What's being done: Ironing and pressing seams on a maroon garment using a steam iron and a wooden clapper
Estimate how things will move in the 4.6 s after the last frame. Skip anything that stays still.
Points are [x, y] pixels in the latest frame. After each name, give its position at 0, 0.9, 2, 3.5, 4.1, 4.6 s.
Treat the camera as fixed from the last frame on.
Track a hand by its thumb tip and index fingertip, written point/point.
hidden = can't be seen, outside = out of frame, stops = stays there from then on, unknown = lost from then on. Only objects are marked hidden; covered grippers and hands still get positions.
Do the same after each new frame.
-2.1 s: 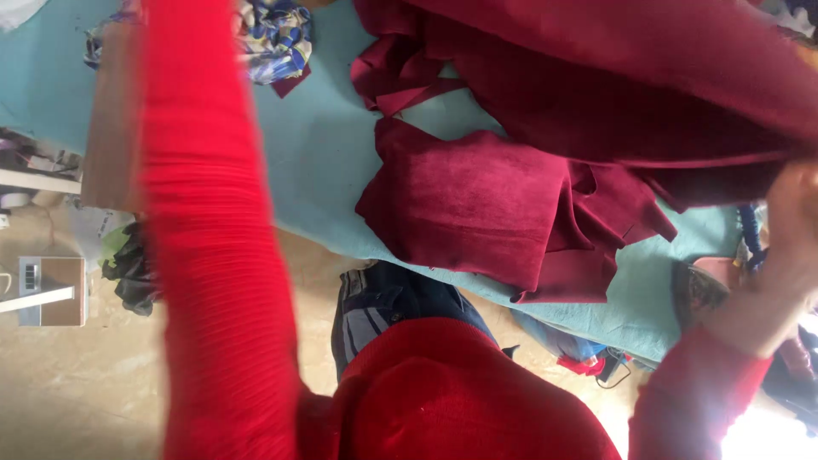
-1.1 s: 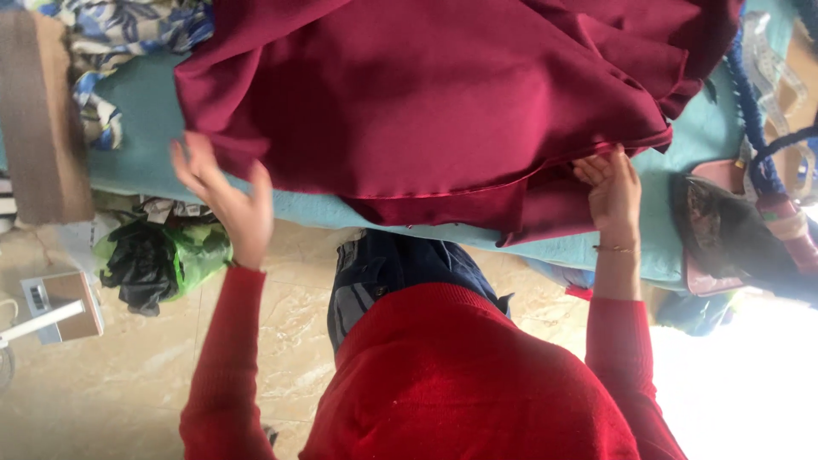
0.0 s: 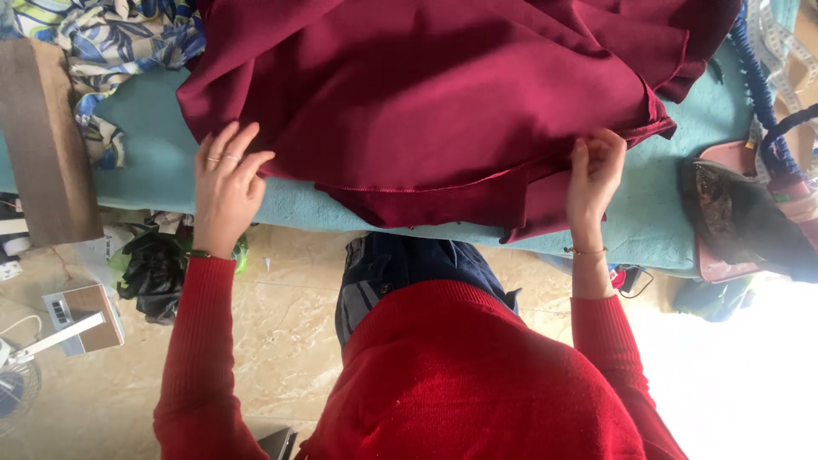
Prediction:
steam iron with red handle: [760, 224] [760, 224] [760, 224] [513, 223] [441, 224] [387, 229]
left hand: [254, 162]/[267, 150] [418, 247]/[418, 211] [447, 219]/[426, 175] [430, 214]/[418, 179] [384, 219]/[352, 174] [359, 230]/[344, 169]
right hand: [582, 142]/[601, 127] [447, 246]/[441, 196] [574, 202]/[587, 168] [514, 218]/[529, 180] [471, 219]/[483, 182] [430, 220]/[440, 183]

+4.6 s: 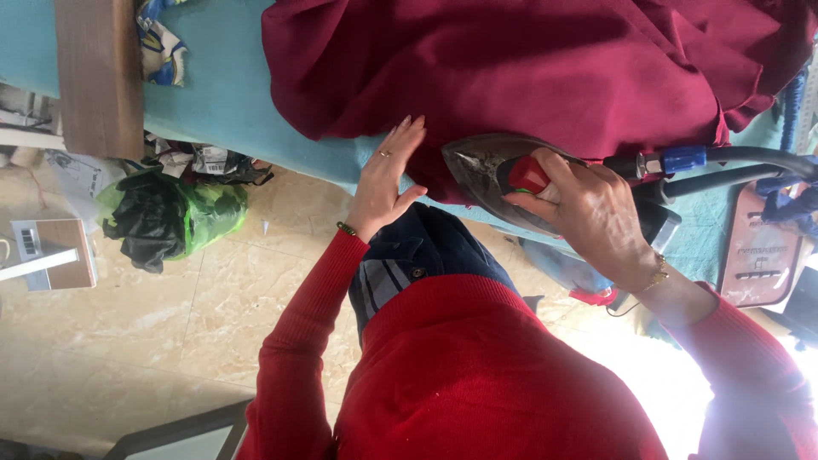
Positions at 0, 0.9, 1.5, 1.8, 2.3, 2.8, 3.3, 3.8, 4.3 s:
steam iron with red handle: [543, 185] [552, 187] [520, 170] [520, 172] [593, 196] [660, 218] [768, 255] [801, 264] [785, 258]
wooden clapper block: [100, 61] [100, 61] [100, 61] [100, 61] [240, 70] [416, 179] [430, 184] [558, 172] [556, 164]
left hand: [433, 196]/[428, 130] [418, 192]/[426, 133] [385, 163]/[396, 115] [169, 39]/outside [266, 115]/[193, 67] [438, 203]/[431, 151] [448, 202]/[434, 154] [553, 198]/[611, 152] [555, 195]/[611, 141]
right hand: [515, 196]/[538, 160] [521, 206]/[546, 168] [484, 186]/[508, 152] [475, 192]/[517, 154] [560, 208]/[602, 176] [645, 223]/[676, 188] [799, 241]/[774, 231] outside [658, 201]/[647, 182]

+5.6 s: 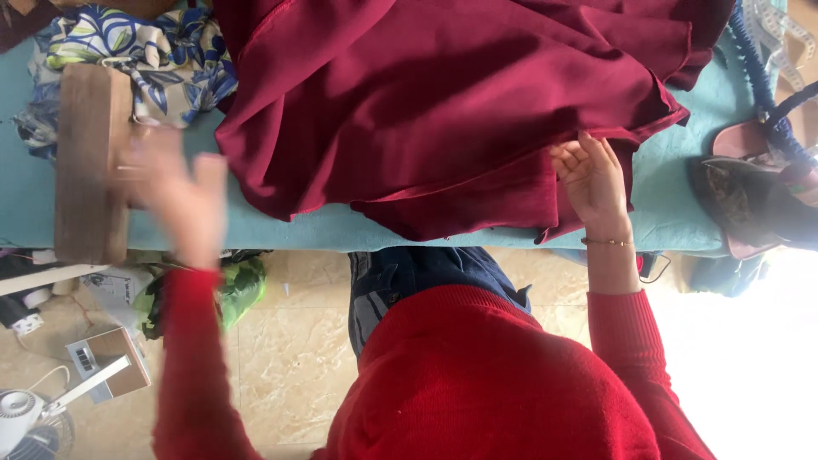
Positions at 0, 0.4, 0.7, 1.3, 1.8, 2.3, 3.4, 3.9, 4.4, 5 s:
large maroon garment: [447, 89] [446, 79] [447, 78] [460, 64] [473, 52] [463, 54] [490, 89] [540, 43] outside [471, 78]
left hand: [221, 162]/[177, 132] [397, 193]/[389, 174] [394, 184]/[387, 175] [391, 167]/[390, 167] [374, 129]/[372, 121] [383, 138]/[382, 133] [294, 110]/[295, 103] [291, 45]/[310, 44] [209, 44]/[220, 64] [307, 170]/[294, 158]
right hand: [581, 133]/[582, 141] [565, 79]/[551, 74] [583, 99]/[567, 105] [603, 112]/[641, 81] [632, 75]/[635, 64] [543, 133]/[529, 136] [620, 177]/[619, 164] unknown

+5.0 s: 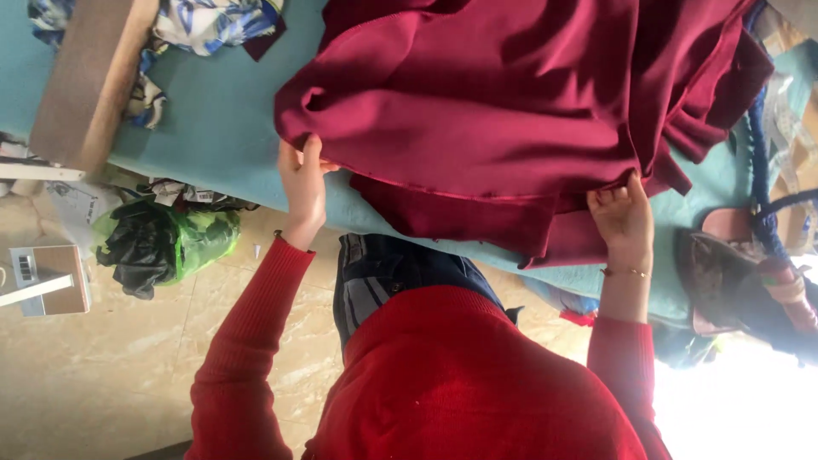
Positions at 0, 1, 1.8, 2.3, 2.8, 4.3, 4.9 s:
large maroon garment: [498, 96] [479, 106] [495, 99] [486, 112] stops
steam iron with red handle: [754, 284] [754, 284] [754, 284] [754, 284] [754, 284] [735, 286] [612, 235]
left hand: [314, 137]/[305, 121] [320, 153]/[297, 150] [302, 132]/[321, 130] [335, 158]/[337, 154] [355, 164]/[351, 159] [500, 238]/[498, 194] [501, 232]/[496, 192]
right hand: [634, 173]/[625, 179] [590, 204]/[586, 205] [585, 192]/[584, 188] [515, 207]/[527, 188] [506, 190]/[520, 187] [725, 293]/[759, 272] [589, 249]/[619, 220]

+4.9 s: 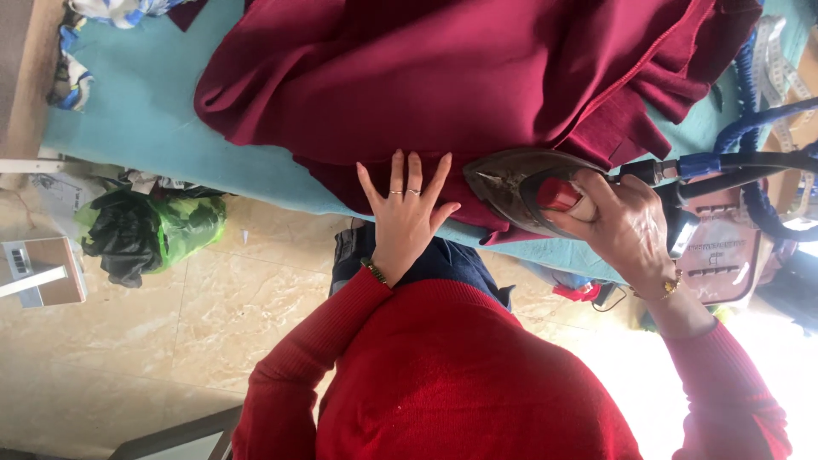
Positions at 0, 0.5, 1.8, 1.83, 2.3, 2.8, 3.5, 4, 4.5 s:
steam iron with red handle: [562, 195] [522, 191] [436, 180] [439, 180] [523, 193] [563, 194] [661, 228] [729, 254] [733, 256]
wooden clapper block: [23, 70] [23, 70] [23, 70] [23, 70] outside outside [466, 178] [472, 170] [349, 83]
left hand: [458, 200]/[446, 156] [404, 206]/[374, 163] [114, 40]/[48, 14] [111, 38]/[32, 10] [52, 38]/outside [10, 67]/outside [474, 208]/[511, 156] [486, 199]/[522, 143] [366, 117]/[372, 43]
right hand: [549, 214]/[580, 181] [512, 206]/[541, 167] [418, 195]/[458, 168] [422, 195]/[463, 167] [507, 199]/[542, 166] [547, 201]/[582, 170] [644, 229]/[680, 207] [741, 240]/[751, 240] [707, 212]/[717, 179]

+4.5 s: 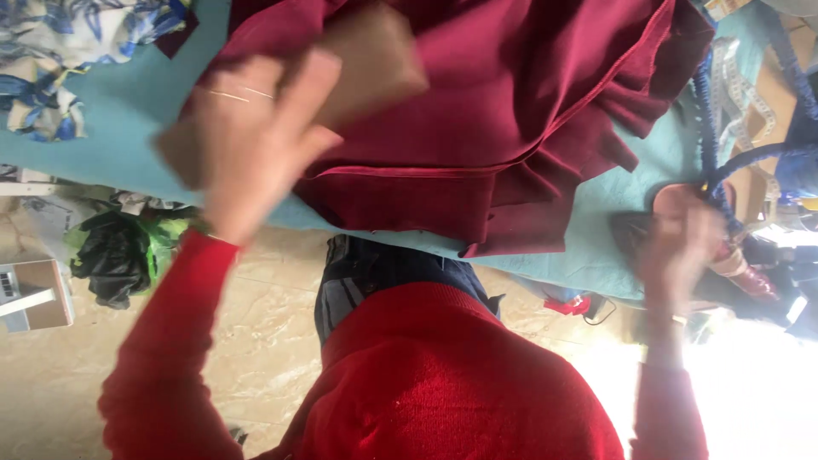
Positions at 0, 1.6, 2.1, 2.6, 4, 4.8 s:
large maroon garment: [460, 83] [411, 81] [422, 85] outside [426, 90] [429, 87]
wooden clapper block: [297, 100] [54, 51] stops
left hand: [332, 133]/[329, 64] [186, 57]/[191, 77] [227, 87]/[220, 100] outside [181, 107]/[169, 95] [318, 163]/[317, 158]
right hand: [667, 220]/[672, 188] [549, 163]/[562, 153] [539, 195]/[537, 191] [727, 32]/[744, 31] [534, 161]/[538, 169] [432, 188]/[452, 170]

